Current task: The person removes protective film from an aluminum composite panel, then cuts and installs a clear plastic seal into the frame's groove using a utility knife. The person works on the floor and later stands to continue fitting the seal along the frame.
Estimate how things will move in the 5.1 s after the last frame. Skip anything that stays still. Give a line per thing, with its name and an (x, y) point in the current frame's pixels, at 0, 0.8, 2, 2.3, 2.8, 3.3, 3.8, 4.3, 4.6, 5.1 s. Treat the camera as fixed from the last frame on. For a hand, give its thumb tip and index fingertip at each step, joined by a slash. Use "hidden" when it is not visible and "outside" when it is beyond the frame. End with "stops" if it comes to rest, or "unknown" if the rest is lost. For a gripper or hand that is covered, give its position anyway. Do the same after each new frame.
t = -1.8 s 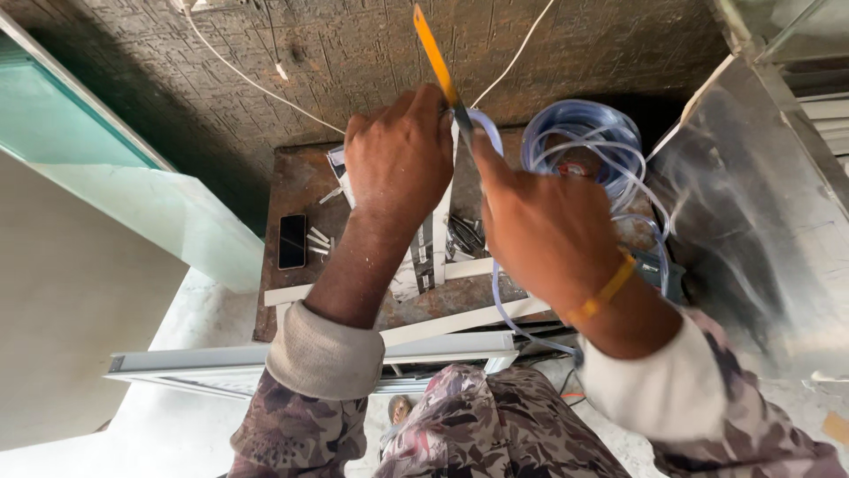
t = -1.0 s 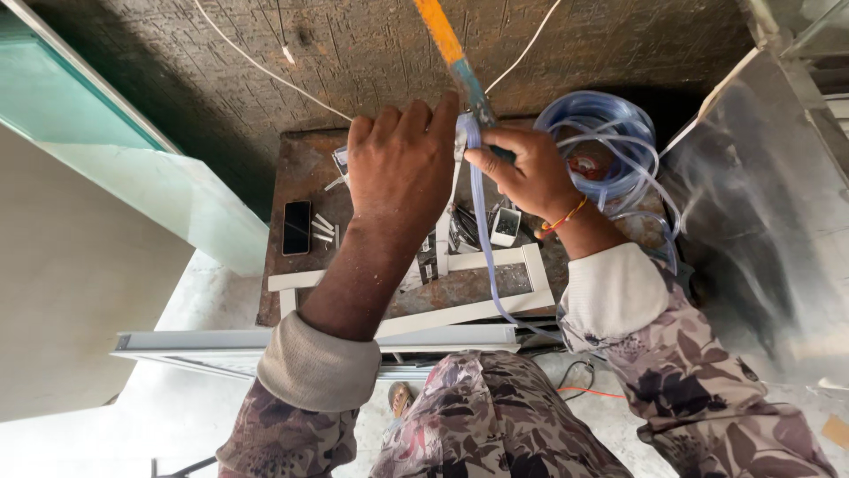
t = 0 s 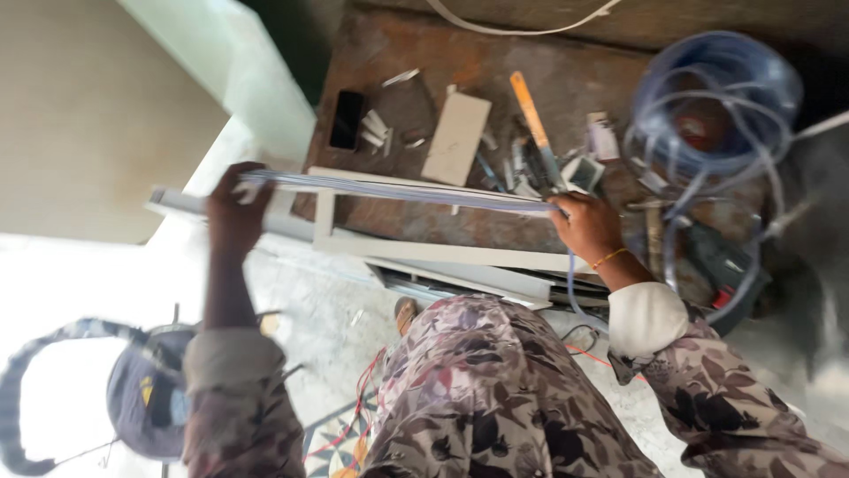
orange and blue hacksaw blade: (539, 135) (514, 162) (512, 173) (519, 170) (524, 170) (517, 169) (520, 166) (521, 166) (515, 176) (598, 176)
marble-patterned composite panel: (405, 194) (415, 220) (421, 223) (424, 216) (429, 213) (413, 210) (433, 211) (418, 210) (420, 209) (439, 213)
clear plastic seal strip: (424, 194) (416, 212) (420, 213) (423, 204) (429, 205) (421, 202) (440, 203) (424, 204) (429, 206) (441, 208)
left hand: (275, 176)/(262, 161) (319, 213)/(315, 186) (323, 216)/(331, 205) (329, 204)/(334, 195) (353, 201)/(352, 181) (372, 200)/(372, 182) (417, 196)/(419, 183) (484, 205)/(484, 200) (495, 207)/(495, 205) (502, 218)/(517, 191)
right hand: (548, 212)/(549, 204) (512, 219)/(517, 213) (514, 232)/(518, 222) (517, 231)/(524, 220) (522, 229)/(529, 219) (523, 222)/(527, 218) (525, 221)/(530, 218) (526, 223)/(534, 218) (532, 235)/(538, 223) (604, 223)/(606, 214)

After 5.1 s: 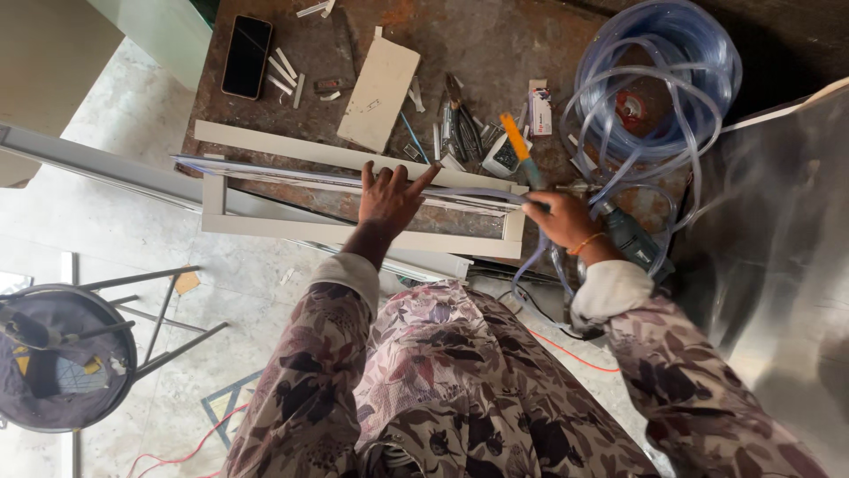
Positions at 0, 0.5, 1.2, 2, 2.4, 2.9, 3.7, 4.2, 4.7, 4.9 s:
orange and blue hacksaw blade: (524, 155) (519, 165) (537, 150) (542, 153) (548, 149) (546, 159) (535, 229) (533, 228) (522, 220) (515, 224)
marble-patterned composite panel: (345, 186) (353, 190) (356, 187) (356, 190) (356, 188) (358, 193) (368, 203) (362, 202) stops
clear plastic seal strip: (348, 181) (358, 183) (363, 179) (361, 182) (363, 181) (364, 187) (376, 199) (368, 197) stops
left hand: (416, 197)/(433, 168) (432, 192)/(452, 167) (467, 194)/(477, 164) (492, 202)/(498, 185) (496, 206)/(518, 182) (503, 214)/(528, 189) (512, 213)/(517, 203) (508, 216)/(512, 207) stops
right hand: (524, 209)/(529, 197) (523, 214)/(523, 203) (535, 208)/(534, 198) (533, 212)/(533, 203) (535, 208)/(534, 200) (536, 212)/(540, 197) (508, 261)/(522, 252) (524, 271)/(524, 267) (514, 279)/(522, 260) (510, 285)/(519, 265)

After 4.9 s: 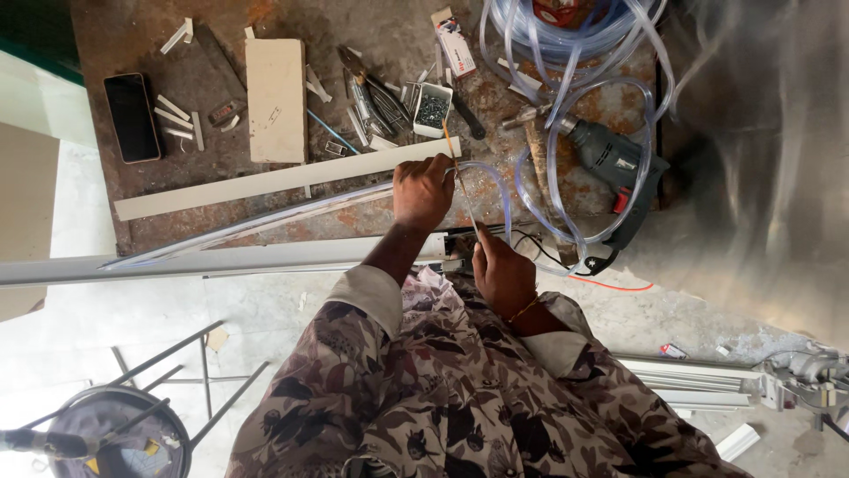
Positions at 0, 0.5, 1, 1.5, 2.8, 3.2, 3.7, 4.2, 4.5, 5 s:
orange and blue hacksaw blade: (459, 181) (462, 194) (457, 171) (520, 123) (465, 97) (445, 90) (604, 26) (699, 130) (762, 199) (430, 91)
marble-patterned composite panel: (281, 222) (281, 216) (278, 222) (274, 223) (303, 211) (297, 205) (379, 158) (466, 153) (429, 207) (278, 238)
clear plastic seal strip: (289, 212) (289, 208) (283, 215) (279, 216) (307, 206) (289, 174) (370, 106) (476, 107) (435, 164) (255, 222)
white U-shaped aluminum frame: hidden hidden hidden hidden hidden (253, 316) (257, 285) (256, 208) (178, 160) (218, 171)
left hand: (453, 172)/(448, 167) (451, 173)/(446, 170) (453, 175)/(450, 168) (451, 177)/(449, 169) (315, 253)/(324, 257) (282, 291)/(286, 303) (268, 253)/(261, 279) (260, 186)/(252, 214) (249, 181)/(258, 173) (200, 243)/(237, 227)
right hand: (477, 249)/(479, 223) (472, 239)/(473, 212) (475, 236)/(473, 214) (498, 215)/(509, 190) (463, 174)/(474, 161) (452, 173)/(458, 168) (578, 153)/(563, 139) (703, 188)/(705, 186) (680, 235)/(686, 235) (436, 216)/(442, 202)

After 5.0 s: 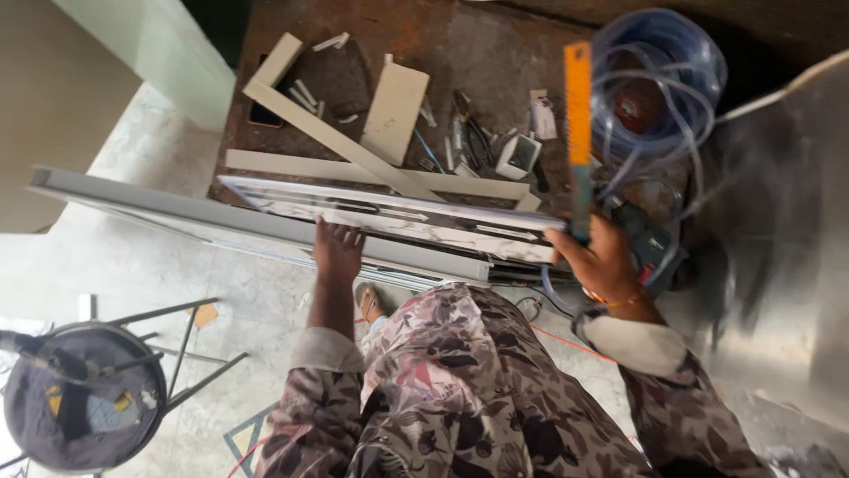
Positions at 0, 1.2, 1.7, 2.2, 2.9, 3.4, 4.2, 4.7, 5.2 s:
orange and blue hacksaw blade: (580, 146) (441, 176) (452, 183) (457, 240) (442, 224) (467, 191) (448, 225) (446, 222) (451, 229)
marble-patterned composite panel: (395, 222) (288, 210) (277, 208) (270, 212) (268, 213) (264, 210) (265, 210) (260, 210) (256, 208)
clear plastic seal strip: (398, 202) (291, 206) (284, 205) (278, 209) (275, 210) (271, 206) (272, 204) (267, 206) (262, 203)
left hand: (313, 210)/(336, 207) (382, 219)/(391, 210) (425, 226)/(429, 220) (428, 234)/(430, 229) (430, 234)/(432, 231) (433, 232)/(435, 224) stops
right hand: (552, 236)/(557, 227) (426, 227)/(436, 222) (439, 235)/(450, 216) (435, 288)/(440, 282) (435, 283)/(441, 278) (451, 246)/(462, 239) (444, 278)/(445, 278) (441, 280)/(443, 283) (447, 284)/(452, 287)

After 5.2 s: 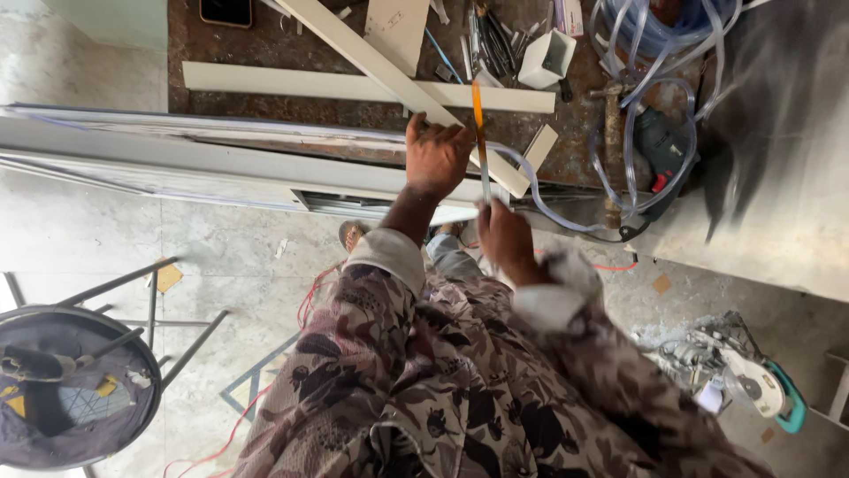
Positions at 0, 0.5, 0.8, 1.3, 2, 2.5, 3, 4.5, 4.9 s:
orange and blue hacksaw blade: (480, 143) (486, 170) (482, 144) (486, 161) (534, 96) (468, 100) (460, 104) hidden outside
marble-patterned composite panel: (245, 133) (241, 131) (238, 127) (241, 130) (240, 126) (251, 136) (259, 134) outside outside
clear plastic seal strip: (252, 126) (247, 122) (244, 117) (246, 119) (245, 116) (256, 131) (267, 134) outside outside
left hand: (470, 143)/(469, 137) (470, 136)/(475, 126) (471, 136)/(475, 127) (470, 139)/(474, 127) (472, 143)/(474, 120) (457, 143)/(465, 126) (369, 132)/(374, 122) (757, 82)/(731, 66) (748, 68)/outside
right hand: (482, 206)/(483, 209) (483, 214)/(486, 219) (482, 197)/(482, 199) (484, 210)/(483, 213) (507, 174)/(512, 167) (479, 160)/(491, 149) (471, 162)/(479, 156) outside outside

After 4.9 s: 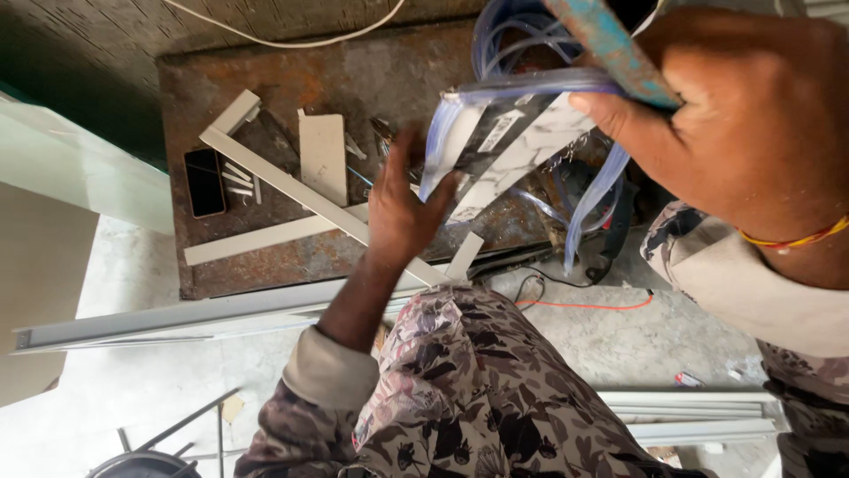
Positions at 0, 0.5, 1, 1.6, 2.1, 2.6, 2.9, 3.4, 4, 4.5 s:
orange and blue hacksaw blade: (604, 40) (679, 19) outside outside outside (794, 55) (730, 141) (725, 120) (716, 92) (704, 126)
marble-patterned composite panel: (511, 143) (583, 134) (604, 127) (629, 104) (611, 145) (553, 211) (529, 231) (519, 243) (506, 255) (497, 252)
clear plastic seal strip: (517, 88) (607, 96) (655, 55) (680, 69) (706, 52) (709, 84) (667, 170) (671, 170) (673, 155) (656, 154)
left hand: (460, 170)/(422, 124) (518, 111)/(557, 50) (575, 104)/(584, 33) (616, 83)/(658, 1) (657, 61)/outside (653, 43)/(636, 40) (646, 54)/(630, 56) (649, 62)/(628, 56) (636, 61)/(631, 56) (618, 48)/(610, 49)
right hand: (583, 108)/(640, 88) (651, 119)/(709, 33) (748, 55)/(735, 45) (708, 96)/(702, 55) (698, 85)/(693, 42) (825, 186)/outside (730, 282)/(773, 212) (727, 257)/(750, 192) (721, 186)/(735, 118) (718, 252)/(729, 178)

